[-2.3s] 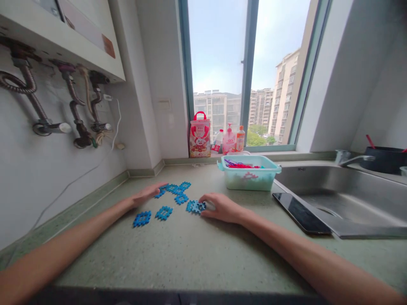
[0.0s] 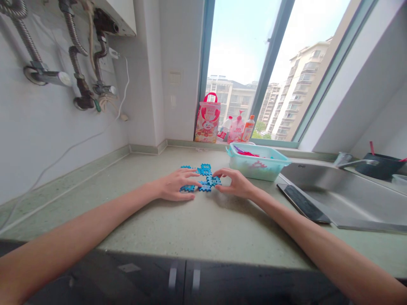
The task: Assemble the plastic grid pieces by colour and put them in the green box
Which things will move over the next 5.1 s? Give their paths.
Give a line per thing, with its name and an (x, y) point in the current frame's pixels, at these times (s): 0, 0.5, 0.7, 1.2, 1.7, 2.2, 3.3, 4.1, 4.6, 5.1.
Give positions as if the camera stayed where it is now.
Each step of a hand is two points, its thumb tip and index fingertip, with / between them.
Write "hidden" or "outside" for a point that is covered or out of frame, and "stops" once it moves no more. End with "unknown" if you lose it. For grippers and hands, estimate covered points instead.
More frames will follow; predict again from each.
stack of blue grid pieces: (213, 180) (206, 186) (206, 186) (208, 181) (202, 188) (207, 182) (208, 180) (202, 189) (202, 188) (269, 142)
blue grid piece: (189, 188) (189, 187) (189, 186) (203, 189) hidden hidden hidden hidden hidden hidden
blue grid piece: hidden (178, 183) (178, 181) (179, 186) (180, 192) (199, 193) (198, 190) hidden hidden hidden
left hand: (194, 199)/(203, 189) (183, 196)/(189, 180) (182, 193)/(184, 183) (200, 195)/(196, 185) (176, 191)/(170, 186) (192, 196)/(192, 189) (194, 196)/(193, 188) (184, 171)/(181, 175) stops
right hand: (216, 188)/(212, 180) (209, 190)/(207, 184) (210, 193)/(208, 186) (210, 188)/(208, 180) (206, 194)/(203, 187) (211, 189)/(207, 181) (210, 187)/(207, 178) (205, 197)/(201, 185) (207, 196)/(201, 185) (264, 148)/(269, 141)

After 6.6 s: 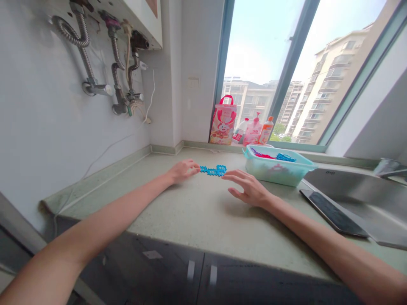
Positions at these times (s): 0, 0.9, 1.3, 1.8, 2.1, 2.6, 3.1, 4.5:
stack of blue grid pieces: (216, 171) (211, 175) (208, 180) stops
left hand: (200, 170)/(200, 170) (206, 181)/(209, 173) (207, 190)/(211, 173) (207, 192)/(206, 177) (206, 191)/(205, 176) (206, 190)/(204, 175) (206, 180)/(206, 177) (207, 177)/(208, 177)
right hand: (229, 188)/(222, 179) (217, 181)/(213, 175) (216, 187)/(210, 180) (216, 185)/(209, 181) stops

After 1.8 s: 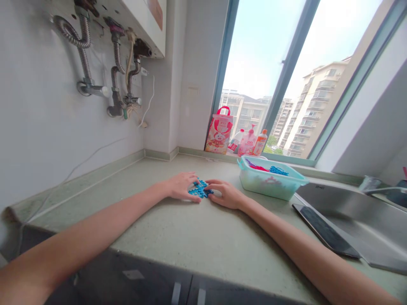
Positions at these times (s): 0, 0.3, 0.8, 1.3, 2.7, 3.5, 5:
left hand: (200, 203)/(200, 186) (200, 202)/(199, 185) (199, 201)/(198, 184) (200, 190)/(200, 186) (202, 186)/(203, 186) (199, 190)/(206, 175) (188, 181)/(188, 178)
right hand: (210, 196)/(203, 191) (210, 195)/(205, 192) (210, 195)/(205, 192) (209, 195)/(206, 191) (210, 194)/(204, 191) (208, 183)/(208, 187) (204, 190)/(200, 181)

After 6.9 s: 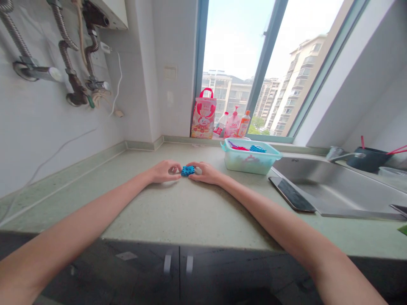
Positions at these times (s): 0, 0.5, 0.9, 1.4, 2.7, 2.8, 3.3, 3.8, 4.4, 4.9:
mint green plastic box: (250, 158) (250, 158) (250, 158) (250, 158) (249, 158) (247, 157) (239, 156) (239, 156) (238, 156) (203, 161)
stack of blue grid pieces: (188, 170) (225, 139) (261, 136) hidden (250, 146) stops
left hand: (180, 178)/(181, 174) (179, 174)/(181, 172) (180, 175)/(181, 173) (180, 175)/(181, 173) (180, 172)/(179, 171) (180, 172)/(179, 171) (180, 172)/(179, 170) (180, 172)/(179, 170) (179, 170)/(180, 170) (177, 162)/(178, 145)
right hand: (190, 177)/(186, 168) (218, 147)/(217, 139) (254, 138)/(260, 137) (255, 141)/(255, 146) (272, 151)/(272, 147) (271, 151)/(272, 146) (263, 150)/(264, 146) (256, 147)/(252, 151) (256, 151)/(257, 145) (230, 150)/(226, 145)

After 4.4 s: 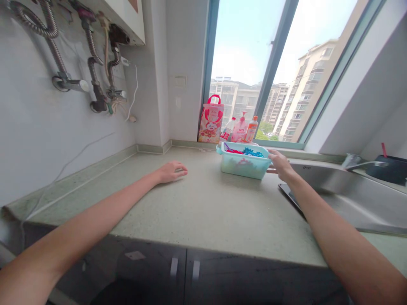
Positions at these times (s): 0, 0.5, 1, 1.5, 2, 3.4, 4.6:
mint green plastic box: (245, 161) (210, 165) (206, 166) (206, 166) (206, 166) (206, 166) (207, 170)
translucent white lid with green handle: hidden (252, 153) (252, 153) (252, 153) (252, 152) (264, 133) (205, 153)
left hand: (187, 173)/(187, 173) (185, 165)/(186, 149) (177, 154)/(182, 149) (175, 156)/(180, 150) (175, 155)/(181, 150) (175, 154)/(182, 149) (173, 150)/(183, 146)
right hand: (264, 157)/(265, 151) (237, 155)/(233, 150) (240, 165)/(242, 159) (243, 157)/(249, 154) (240, 154)/(248, 154) (246, 143)/(258, 140) (206, 155)/(210, 157)

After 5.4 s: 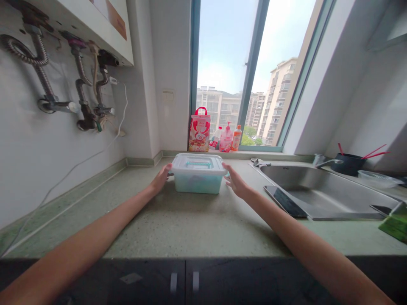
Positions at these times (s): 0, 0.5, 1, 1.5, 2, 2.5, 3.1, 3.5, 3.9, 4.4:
mint green plastic box: (198, 178) (199, 177) (199, 176) (201, 178) (200, 178) (227, 168) (244, 168) stops
translucent white lid with green handle: (198, 164) (200, 163) (200, 163) (201, 164) (201, 165) (229, 158) (245, 158) stops
left hand: (171, 163)/(176, 164) (173, 163)/(177, 158) (179, 169)/(175, 156) (177, 168)/(177, 158) (175, 165)/(178, 164) (175, 166)/(179, 165) (183, 181)/(182, 177) (184, 191)/(185, 182) stops
right hand: (224, 164)/(218, 164) (222, 167)/(220, 161) (219, 170)/(224, 156) (226, 164)/(219, 159) (219, 179)/(216, 168) (229, 167)/(231, 160) (231, 169)/(231, 158) (208, 194)/(206, 184) (209, 193)/(206, 184) (239, 162)/(244, 149)

